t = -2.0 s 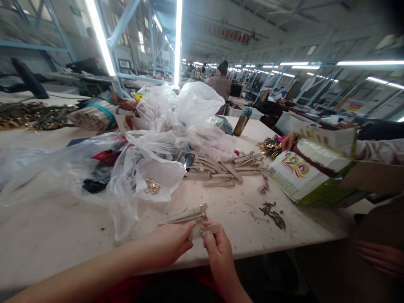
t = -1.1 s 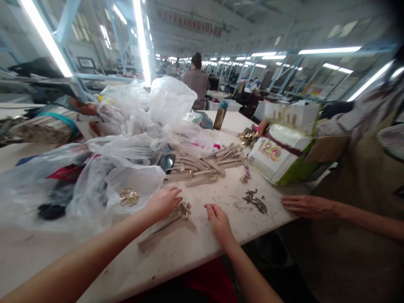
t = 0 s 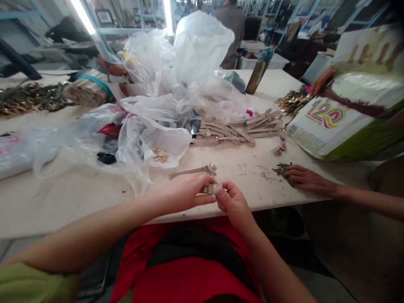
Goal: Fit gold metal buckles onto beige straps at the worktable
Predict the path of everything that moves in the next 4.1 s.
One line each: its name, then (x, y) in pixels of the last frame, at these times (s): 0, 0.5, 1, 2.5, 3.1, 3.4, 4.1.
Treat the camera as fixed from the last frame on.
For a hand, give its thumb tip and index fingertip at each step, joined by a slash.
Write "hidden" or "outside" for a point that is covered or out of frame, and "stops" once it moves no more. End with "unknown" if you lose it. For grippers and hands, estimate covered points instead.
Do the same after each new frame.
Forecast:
beige strap: (209, 189) (201, 207) (200, 217) (200, 209) (201, 207) (199, 206) (207, 206)
gold metal buckle: hidden hidden hidden hidden (215, 210) (210, 206) (202, 208)
left hand: (213, 195)/(212, 187) (204, 216)/(195, 212) (200, 222)/(196, 223) (197, 213)/(200, 215) (195, 211)/(198, 209) (193, 209)/(194, 205) (195, 209)/(199, 203)
right hand: (220, 188)/(220, 191) (196, 207)/(204, 220) (198, 213)/(209, 226) (205, 201)/(211, 220) (214, 196)/(214, 220) (204, 211)/(206, 197) (221, 194)/(225, 198)

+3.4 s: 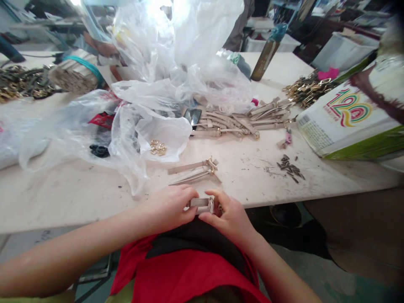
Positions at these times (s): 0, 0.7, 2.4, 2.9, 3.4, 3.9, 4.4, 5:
beige strap: (199, 204) (208, 205) (195, 172) (192, 174) (190, 175) stops
beige strap: hidden hidden hidden hidden hidden (212, 121) (207, 168) (194, 194)
gold metal buckle: (211, 205) (202, 206) hidden hidden hidden hidden hidden hidden
left hand: (192, 207)/(194, 203) (195, 208)/(199, 201) (196, 170)/(201, 164) (193, 168)/(196, 166) unknown
right hand: (204, 210)/(207, 194) (223, 192)/(227, 196) unknown

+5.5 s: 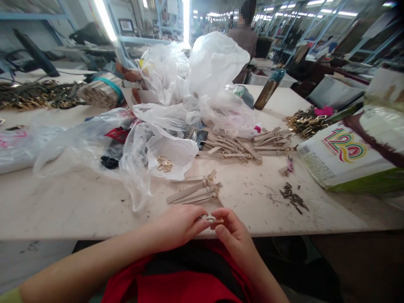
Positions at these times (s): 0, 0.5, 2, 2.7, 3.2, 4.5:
beige strap: (207, 219) (212, 222) (212, 230) (210, 218) (214, 224) (196, 198)
gold metal buckle: hidden (222, 223) (221, 225) (222, 217) (209, 223) (214, 191)
left hand: (212, 223)/(209, 225) (215, 229)/(208, 228) (209, 238)/(207, 241) (206, 224)/(204, 223) (208, 231)/(205, 220) (215, 152)/(215, 154)
right hand: (217, 220)/(214, 218) (212, 221)/(216, 220) (220, 219)/(222, 225) (232, 217)/(223, 206) (214, 221)/(212, 219) (243, 197)/(242, 194)

